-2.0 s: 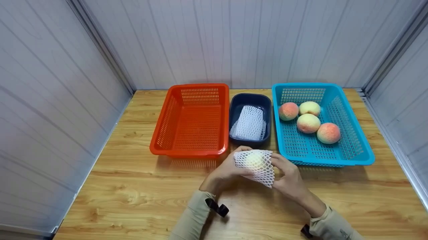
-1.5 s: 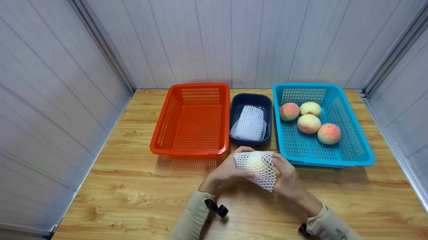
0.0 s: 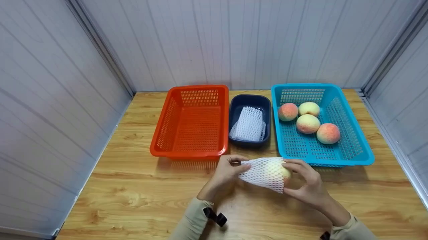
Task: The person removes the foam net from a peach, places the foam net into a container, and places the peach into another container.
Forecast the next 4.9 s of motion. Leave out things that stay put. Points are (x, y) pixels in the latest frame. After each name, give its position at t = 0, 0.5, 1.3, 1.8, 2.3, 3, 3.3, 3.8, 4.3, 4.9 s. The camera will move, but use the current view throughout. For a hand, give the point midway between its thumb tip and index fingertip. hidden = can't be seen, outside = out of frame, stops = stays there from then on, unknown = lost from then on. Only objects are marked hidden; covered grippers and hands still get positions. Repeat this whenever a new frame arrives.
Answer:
white foam net: (263, 173) (260, 171) (261, 153) (257, 120) (253, 115) (250, 125) (249, 124) (249, 126) (250, 125) (252, 122)
yellow-pink peach: (278, 173) (290, 175) (300, 174) (298, 174) (297, 176) (296, 176) (295, 176) (294, 176) (293, 171) (309, 148)
left hand: (247, 162) (246, 163) (242, 151) (244, 129) (248, 122) (249, 133) (257, 137) (260, 142) (259, 139) (266, 139)
right hand: (281, 175) (291, 179) (300, 176) (300, 177) (298, 179) (297, 180) (296, 179) (296, 179) (295, 174) (309, 150)

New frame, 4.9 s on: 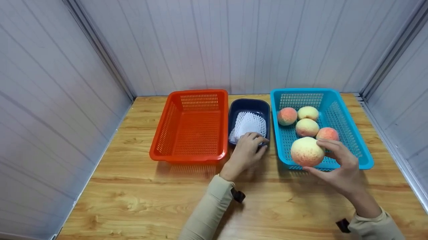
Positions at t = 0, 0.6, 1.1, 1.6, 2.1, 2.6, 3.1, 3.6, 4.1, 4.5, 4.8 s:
yellow-pink peach: (308, 152) (308, 125) (296, 115) (292, 120) (290, 124) (287, 125) (287, 128) (287, 131) (287, 133) (288, 134) (290, 136)
left hand: (265, 143) (283, 159) stops
right hand: (308, 154) (310, 125) (294, 113) (287, 117) (285, 121) (283, 121) (282, 125) (282, 126) (283, 127) (281, 125) (281, 122)

